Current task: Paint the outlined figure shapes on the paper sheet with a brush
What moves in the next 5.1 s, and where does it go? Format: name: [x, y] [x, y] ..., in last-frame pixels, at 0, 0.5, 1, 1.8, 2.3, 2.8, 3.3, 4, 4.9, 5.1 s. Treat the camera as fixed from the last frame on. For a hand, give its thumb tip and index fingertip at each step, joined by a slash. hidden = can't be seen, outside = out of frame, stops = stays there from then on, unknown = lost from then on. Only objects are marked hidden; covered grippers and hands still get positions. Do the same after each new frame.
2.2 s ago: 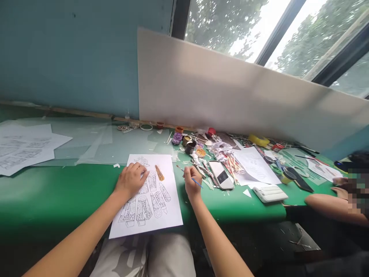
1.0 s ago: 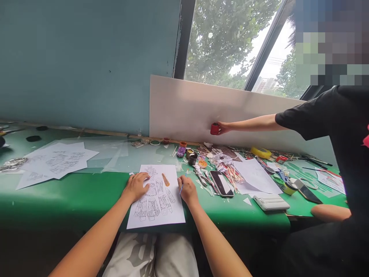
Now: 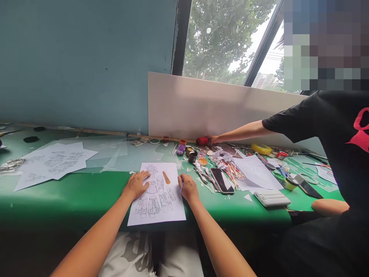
left hand: [147, 182]/[151, 176] [146, 182]/[151, 175] [146, 182]/[151, 175] [147, 180]/[150, 173] [147, 180]/[150, 172] [146, 180]/[150, 173] [157, 190]/[159, 182] [156, 189]/[159, 184] [153, 184]/[157, 180] [152, 183]/[156, 180]
right hand: [179, 177]/[178, 182] [179, 177]/[179, 182] [178, 178]/[178, 184] [214, 142]/[214, 143] [179, 175]/[182, 188] [184, 178]/[184, 191] [180, 179]/[177, 185] [174, 184]/[173, 186] [180, 179]/[178, 180] [181, 177]/[179, 179]

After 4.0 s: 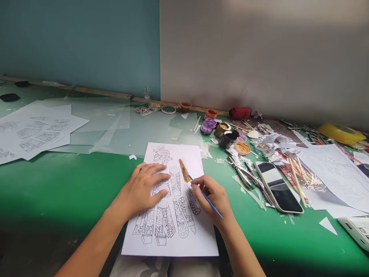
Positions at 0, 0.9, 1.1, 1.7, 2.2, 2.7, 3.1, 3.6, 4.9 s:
blue paintbrush: [203, 194] [211, 187] [214, 183] [198, 90] [190, 98] [188, 98] [193, 95] [199, 98] [257, 116]
left hand: [165, 188]/[169, 179] [160, 180]/[166, 171] [158, 180]/[164, 172] [165, 125]/[167, 125] [164, 129]/[167, 129] [164, 130]/[167, 130] [164, 130]/[167, 131] [163, 129]/[165, 129] [175, 128]/[175, 125]
right hand: [195, 186]/[192, 189] [207, 182]/[202, 181] [209, 179]/[205, 180] [198, 88]/[195, 92] [188, 103]/[187, 103] [184, 100]/[186, 103] [190, 95]/[191, 98] [197, 99]/[196, 99] [253, 110]/[257, 115]

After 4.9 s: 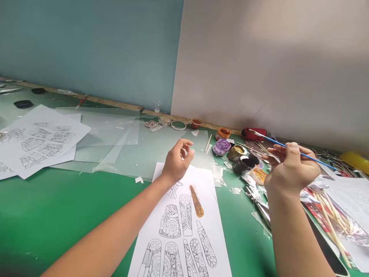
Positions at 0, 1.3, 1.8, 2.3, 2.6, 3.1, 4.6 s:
blue paintbrush: [291, 149] [294, 154] [266, 160] [239, 166] [236, 167] [230, 168] [225, 168]
orange paint jar: [223, 134] [227, 122] [192, 145] [195, 160] [195, 161] [194, 162] [192, 159]
paper sheet with outlined figures, one painted orange: [182, 225] [182, 225] [186, 228] [206, 203] [203, 202] stops
left hand: [191, 151]/[191, 147] [227, 130]/[227, 111] [196, 157]/[193, 137] [194, 169]/[201, 153] [192, 170]/[202, 154] [191, 170]/[201, 155] [191, 167]/[196, 153]
right hand: [286, 142]/[291, 147] [303, 153]/[297, 156] [279, 156]/[268, 161] [234, 159]/[227, 167] [224, 161]/[220, 167] [221, 163]/[217, 169] [213, 163]/[212, 169]

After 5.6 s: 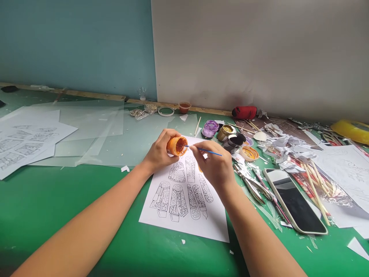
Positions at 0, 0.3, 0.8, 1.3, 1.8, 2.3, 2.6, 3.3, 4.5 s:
blue paintbrush: [204, 150] [199, 151] [201, 151] [201, 150] [198, 151] [201, 150] [203, 149] [204, 149] [215, 146]
right hand: [192, 146]/[192, 153] [191, 148]/[188, 153] [191, 148]/[187, 152] [192, 147]/[188, 152] [191, 147]/[186, 152] [192, 147]/[189, 151] [194, 147]/[190, 150] [194, 148]/[192, 150] [202, 141]/[204, 149]

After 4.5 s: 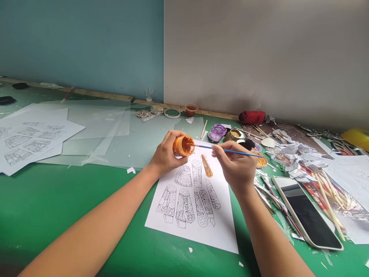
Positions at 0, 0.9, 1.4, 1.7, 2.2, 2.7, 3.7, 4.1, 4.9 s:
blue paintbrush: [226, 151] [226, 149] [227, 149] [237, 143] [295, 140] [315, 139] [318, 136] [311, 137] [228, 148]
orange paint jar: [184, 145] [183, 146] [183, 146] [183, 145] [211, 100] [219, 114] stops
purple paint jar: [217, 133] [217, 133] [217, 133] [217, 133] [217, 133] [217, 133] [217, 130] [221, 127] [193, 148]
left hand: [183, 155]/[185, 139] [184, 156]/[184, 139] [184, 156]/[184, 139] [185, 155]/[183, 138] [216, 110]/[210, 96] [220, 120]/[216, 97] [221, 138]/[212, 117] [221, 137]/[222, 121] [191, 156]/[196, 138]
right hand: [213, 145]/[214, 154] [214, 147]/[215, 148] [216, 144]/[218, 149] [233, 136]/[235, 143] [309, 129]/[284, 129] [321, 133]/[311, 133] [319, 126]/[312, 132] [334, 125]/[305, 134] [211, 146]/[212, 149]

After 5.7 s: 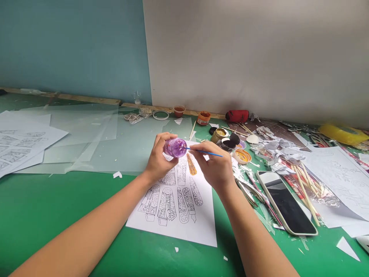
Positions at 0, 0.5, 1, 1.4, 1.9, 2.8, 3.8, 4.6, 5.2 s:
blue paintbrush: [204, 152] [202, 153] [201, 154] [203, 152] [199, 155] [200, 156] [200, 158] [198, 155] [193, 155]
left hand: [178, 155]/[177, 139] [178, 155]/[178, 139] [176, 156]/[179, 139] [175, 157]/[180, 139] [175, 157]/[180, 138] [175, 155]/[178, 137] [173, 163]/[173, 143] [170, 156]/[173, 140] [171, 154]/[173, 138]
right hand: [191, 149]/[188, 153] [190, 151]/[185, 154] [190, 150]/[186, 154] [191, 149]/[187, 154] [191, 150]/[186, 155] [189, 150]/[183, 156] [193, 152]/[193, 160] [189, 151]/[192, 162] [187, 150]/[195, 165]

